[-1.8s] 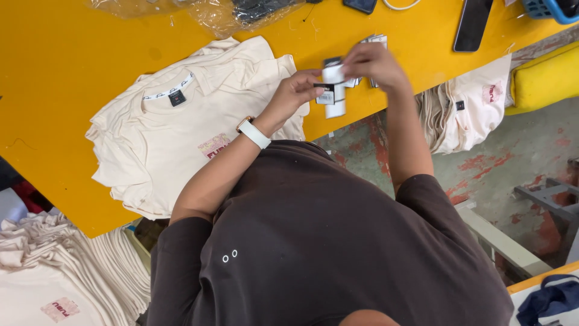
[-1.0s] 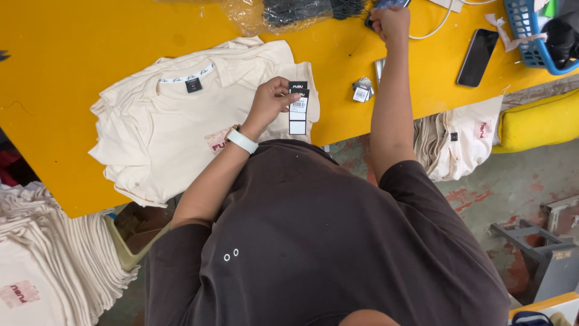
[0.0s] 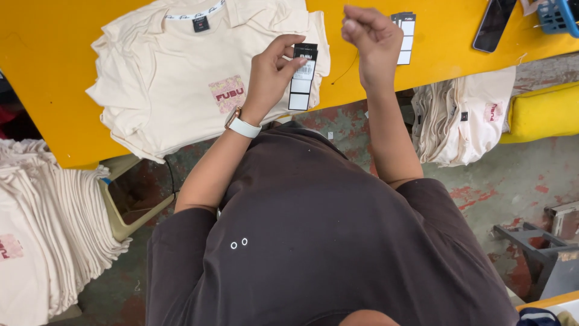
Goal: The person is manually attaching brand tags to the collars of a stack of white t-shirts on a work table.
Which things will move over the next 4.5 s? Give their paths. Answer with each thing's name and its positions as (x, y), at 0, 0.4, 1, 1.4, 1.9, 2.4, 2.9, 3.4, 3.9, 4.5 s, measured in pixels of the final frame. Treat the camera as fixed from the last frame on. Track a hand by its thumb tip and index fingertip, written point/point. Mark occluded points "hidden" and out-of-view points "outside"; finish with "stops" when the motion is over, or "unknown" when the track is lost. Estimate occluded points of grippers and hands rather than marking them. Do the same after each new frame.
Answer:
black and white hang tags: (302, 77) (285, 82) (276, 80) (248, 84) (213, 79) (202, 67) (207, 55) (180, 77) (210, 77) (210, 77)
thin black tag string: (346, 65) (299, 60) (282, 67) (251, 67) (212, 56) (197, 44) (204, 42) (222, 64) (224, 38) (215, 32)
left hand: (305, 60)/(302, 39) (286, 62)/(284, 52) (271, 71)/(273, 61) (241, 72)/(243, 61) (206, 59)/(206, 48) (197, 53)/(196, 41) (204, 48)/(203, 35) (210, 70)/(211, 74) (198, 38)/(201, 26) (202, 36)/(205, 37)
right hand: (350, 21)/(348, 11) (301, 60)/(300, 61) (286, 66)/(284, 69) (253, 68)/(252, 71) (215, 56)/(212, 59) (202, 46)/(198, 49) (202, 40)/(199, 44) (225, 67)/(217, 65) (221, 23)/(217, 18) (215, 26)/(205, 11)

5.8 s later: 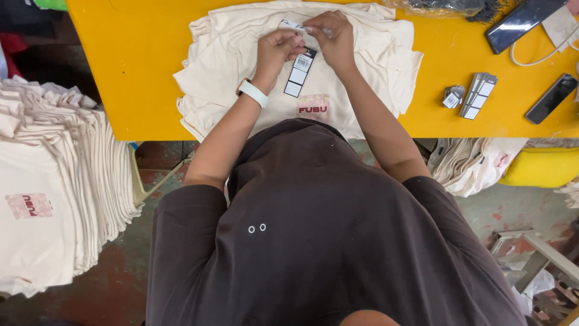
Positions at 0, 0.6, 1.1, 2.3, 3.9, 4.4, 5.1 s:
cream FUBU t-shirt: (294, 80) (294, 80) (294, 80) (333, 14) (13, 199) stops
left hand: (300, 38)/(301, 36) (302, 39)/(304, 41) (284, 63)/(283, 54) unknown
right hand: (305, 26)/(306, 22) (311, 32)/(304, 35) unknown

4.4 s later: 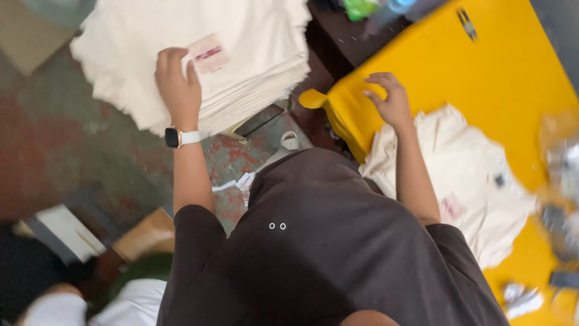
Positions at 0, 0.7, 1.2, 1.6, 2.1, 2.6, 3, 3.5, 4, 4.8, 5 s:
small barcode tag: hidden (509, 293) (510, 295) (497, 273) (472, 269) (503, 280) (507, 294) (527, 266) (516, 257) (545, 292) (510, 281)
long black and white tag: hidden (511, 304) (511, 304) (511, 304) (504, 304) (517, 319) (528, 323) (520, 276) (512, 265) (551, 296) (507, 284)
thin black tag string: hidden hidden hidden hidden hidden hidden hidden hidden hidden (577, 306) (563, 297)
left hand: (186, 63)/(186, 53) (434, 241)/(437, 239) (462, 269)/(461, 266) (502, 277)/(494, 272) (476, 274)/(473, 268) (505, 283)/(504, 278) (516, 296)/(512, 293) (536, 273)/(543, 268) (526, 262)/(533, 255) (553, 296)/(560, 302) (520, 286)/(532, 288)
right hand: (366, 89)/(366, 78) (495, 305)/(504, 309) (505, 292)/(513, 293) (535, 309)/(543, 314) (508, 301)/(512, 303) (522, 318)/(521, 318) (535, 322)/(550, 319) (569, 279)/(575, 280) outside outside (575, 298)/(578, 299)

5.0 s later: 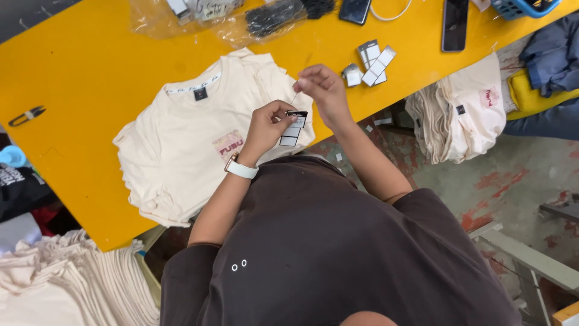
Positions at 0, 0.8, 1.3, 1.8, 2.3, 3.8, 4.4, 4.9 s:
small barcode tag: (296, 120) (200, 141) (191, 141) (195, 137) (188, 128) (220, 132) (224, 128) (209, 118)
long black and white tag: (292, 130) (199, 160) (191, 161) (197, 158) (185, 134) (223, 139) (229, 125) (215, 119)
thin black tag string: (295, 94) (197, 138) (186, 139) (189, 131) (181, 131) (218, 102) (215, 104) (208, 106)
left hand: (296, 118)/(297, 109) (187, 148)/(180, 135) (182, 148)/(174, 135) (185, 143)/(177, 130) (178, 141)/(173, 133) (200, 100)/(203, 100) (237, 144)/(238, 146) (226, 128)/(231, 126)
right hand: (297, 82)/(299, 77) (195, 138)/(194, 137) (184, 139)/(187, 141) (186, 133)/(186, 134) (180, 129)/(181, 125) (219, 95)/(208, 87) (208, 103)/(198, 88) (190, 106)/(191, 88)

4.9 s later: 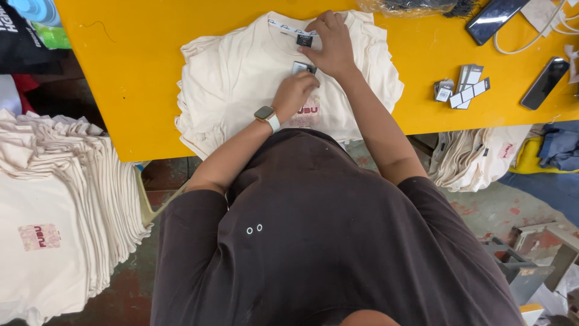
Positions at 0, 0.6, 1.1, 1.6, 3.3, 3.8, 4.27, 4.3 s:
cream FUBU t-shirt: (285, 86) (285, 86) (285, 86) (285, 86) (258, 117) (265, 104) (231, 135) (281, 115)
long black and white tag: (307, 72) (299, 82) (303, 80) (302, 81) hidden hidden hidden hidden
thin black tag string: (309, 56) (295, 44) (299, 44) (299, 53) hidden hidden hidden hidden
left hand: (313, 87)/(318, 87) (288, 48)/(288, 45) (295, 47)/(295, 46) (293, 54)/(297, 55) (193, 145)/(196, 150) (160, 198)/(162, 200) (162, 208)/(162, 206) (162, 208)/(162, 206)
right hand: (294, 48)/(306, 29) (295, 38)/(294, 39) (300, 37)/(300, 41) (299, 44)/(295, 51) unknown

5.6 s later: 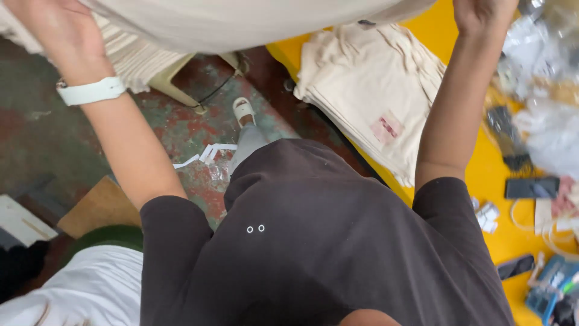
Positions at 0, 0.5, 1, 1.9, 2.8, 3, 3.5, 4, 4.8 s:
small barcode tag: (465, 216) (465, 216) (465, 216) (465, 216) (465, 216) (465, 216) (461, 211) (453, 186) (473, 170)
long black and white tag: (479, 231) (479, 231) (479, 231) (479, 231) (479, 231) (479, 231) (479, 231) (479, 231) (430, 166)
stack of cream t-shirts: (371, 95) (371, 95) (371, 95) (395, 109) (420, 122) (430, 112) stops

